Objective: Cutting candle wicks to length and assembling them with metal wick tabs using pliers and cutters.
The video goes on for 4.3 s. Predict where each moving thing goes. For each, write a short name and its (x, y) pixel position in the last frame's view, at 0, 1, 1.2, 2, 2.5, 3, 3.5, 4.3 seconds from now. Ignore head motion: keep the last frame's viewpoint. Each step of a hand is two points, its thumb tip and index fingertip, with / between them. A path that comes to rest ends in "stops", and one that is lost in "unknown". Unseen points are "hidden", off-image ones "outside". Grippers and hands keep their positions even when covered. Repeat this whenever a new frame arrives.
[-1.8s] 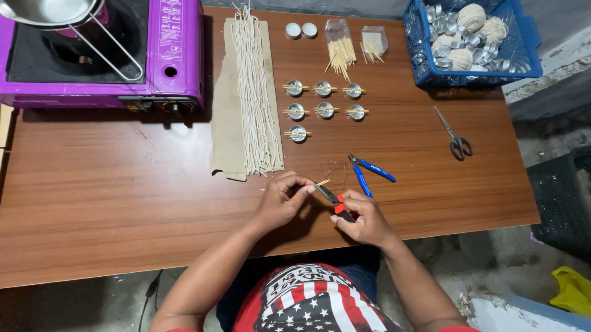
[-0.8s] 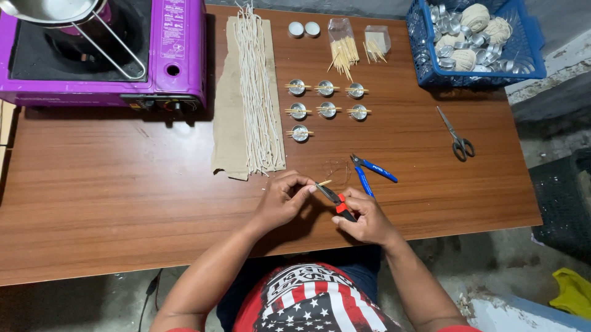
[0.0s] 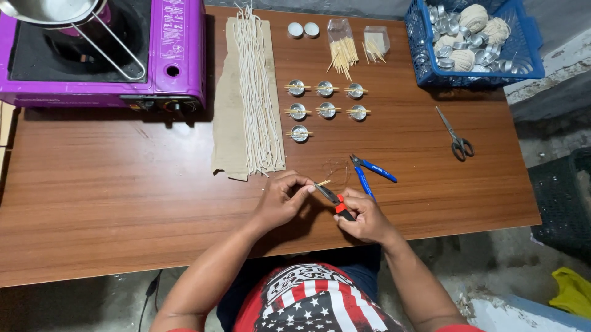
red and black needle-nose pliers: (338, 203) (341, 210) (341, 213) (341, 215) stops
bound pair of toothpicks: (317, 185) (317, 201) (318, 209) (316, 212) stops
left hand: (314, 189)/(313, 189) (315, 207)/(316, 206) (317, 212)/(316, 211) (316, 217)/(315, 214) (314, 219)/(314, 216) stops
right hand: (337, 218)/(355, 220) (338, 225)/(356, 224) (340, 224)/(355, 225) (342, 226)/(354, 226) (341, 225)/(355, 227) (338, 229)/(351, 228) stops

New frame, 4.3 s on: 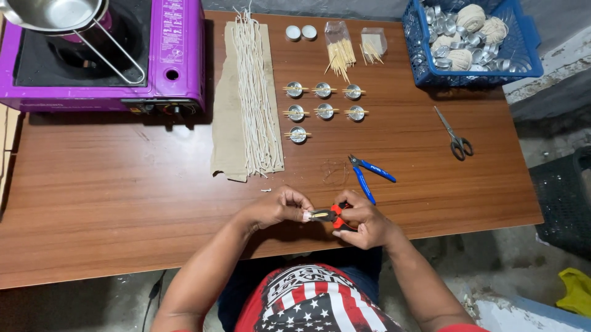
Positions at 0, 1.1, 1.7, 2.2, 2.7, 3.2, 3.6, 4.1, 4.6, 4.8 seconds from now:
red and black needle-nose pliers: (336, 217) (333, 206) (335, 206) (334, 205) (334, 206) (332, 206) (365, 178) (408, 137) stops
bound pair of toothpicks: (313, 215) (316, 188) (317, 188) (315, 187) (315, 188) (315, 186) (306, 173) (288, 153) (294, 155) (301, 160)
left hand: (312, 222)/(313, 218) (312, 191)/(313, 190) (312, 192)/(312, 191) (312, 191)/(312, 191) (312, 191)/(312, 191) (312, 190)/(310, 190) (302, 177)/(303, 176) (284, 163)/(286, 156) (291, 168)/(293, 161) (295, 172)/(296, 162)
right hand: (334, 231)/(348, 227) (329, 229)/(345, 225) (332, 225)/(350, 222) (332, 227)/(347, 223) (331, 233)/(346, 225) (330, 230)/(344, 225) (365, 199)/(378, 196) (401, 152)/(412, 155) (403, 147)/(413, 141) (350, 154)/(350, 153)

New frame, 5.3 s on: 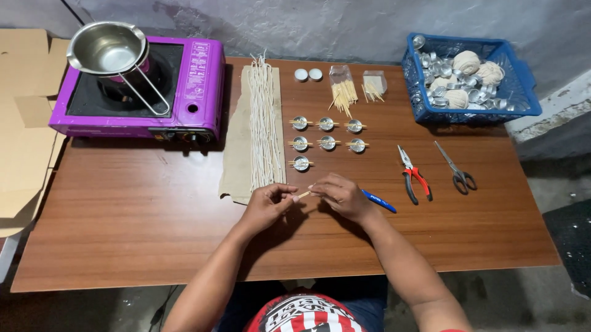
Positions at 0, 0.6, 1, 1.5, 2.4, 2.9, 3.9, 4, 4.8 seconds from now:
bound pair of toothpicks: (303, 196) (321, 185) (320, 187) (323, 183) (317, 193) (317, 199) (316, 208) (316, 210) (313, 215)
short wick with metal tab: hidden (274, 213) (277, 202) (297, 180) (306, 189) (307, 195) (306, 210) stops
left hand: (294, 201)/(297, 191) (267, 216)/(270, 210) (270, 202)/(270, 202) (293, 183)/(292, 176) (306, 194)/(301, 183) (305, 200)/(303, 189) (304, 218)/(304, 206) (305, 221)/(305, 209) (304, 221)/(306, 212)
right hand: (313, 193)/(310, 192) (327, 185)/(326, 184) (326, 186)/(323, 185) (324, 191)/(322, 183) (323, 197)/(322, 191) (323, 201)/(323, 196) (321, 209)/(322, 207) (321, 211)/(321, 209) (319, 214)/(320, 212)

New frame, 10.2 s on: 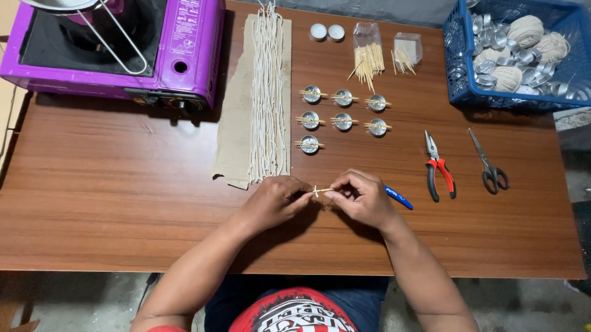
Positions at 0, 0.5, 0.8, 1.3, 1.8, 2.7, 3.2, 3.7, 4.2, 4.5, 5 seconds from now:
bound pair of toothpicks: (321, 191) (322, 192) (321, 190) (323, 187) (323, 185) (289, 166) (290, 165) (288, 163) (290, 167) (290, 169) (296, 167)
short wick with metal tab: (316, 192) (317, 193) (316, 192) (323, 187) (317, 186) (287, 170) (287, 169) (285, 166) (287, 169) (287, 171) (293, 169)
aluminium tealight cup: hidden hidden hidden hidden hidden hidden hidden (509, 71) (349, 148) (344, 146) (343, 145)
left hand: (312, 196)/(310, 192) (313, 198)/(312, 195) (314, 195)/(314, 191) (304, 196)/(314, 186) (307, 187)/(309, 187) (272, 170)/(273, 173) (275, 170)/(275, 172) (274, 165)/(274, 171) (275, 173)/(275, 176) (278, 177)/(278, 180) (280, 174)/(280, 176)
right hand: (329, 193)/(333, 188) (322, 197)/(333, 191) (328, 190)/(332, 188) (342, 188)/(339, 185) (341, 186)/(339, 181) (457, 112)/(457, 107) (497, 63)/(508, 56) (494, 71)/(501, 74) (346, 162)/(355, 136) (341, 160)/(349, 135) (339, 162)/(347, 136)

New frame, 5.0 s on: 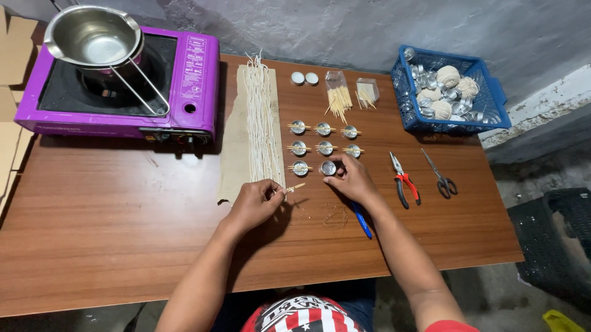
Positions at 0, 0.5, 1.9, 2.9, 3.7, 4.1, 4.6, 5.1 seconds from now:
bound pair of toothpicks: (294, 188) (306, 199) (329, 168) stops
short wick with metal tab: (291, 190) (302, 200) (328, 169) stops
left hand: (283, 194)/(282, 196) (293, 205)/(293, 207) (271, 181)/(267, 182) (254, 176)/(248, 178) (260, 194)/(256, 190) (260, 173)/(250, 174) (256, 165)/(251, 171) (257, 173)/(254, 172)
right hand: (328, 182)/(332, 160) (314, 200)/(313, 194) (339, 174)/(339, 160) (353, 161)/(358, 147) (390, 189)/(389, 183) (410, 194)/(411, 189) (407, 196)/(409, 190) (405, 197)/(406, 191)

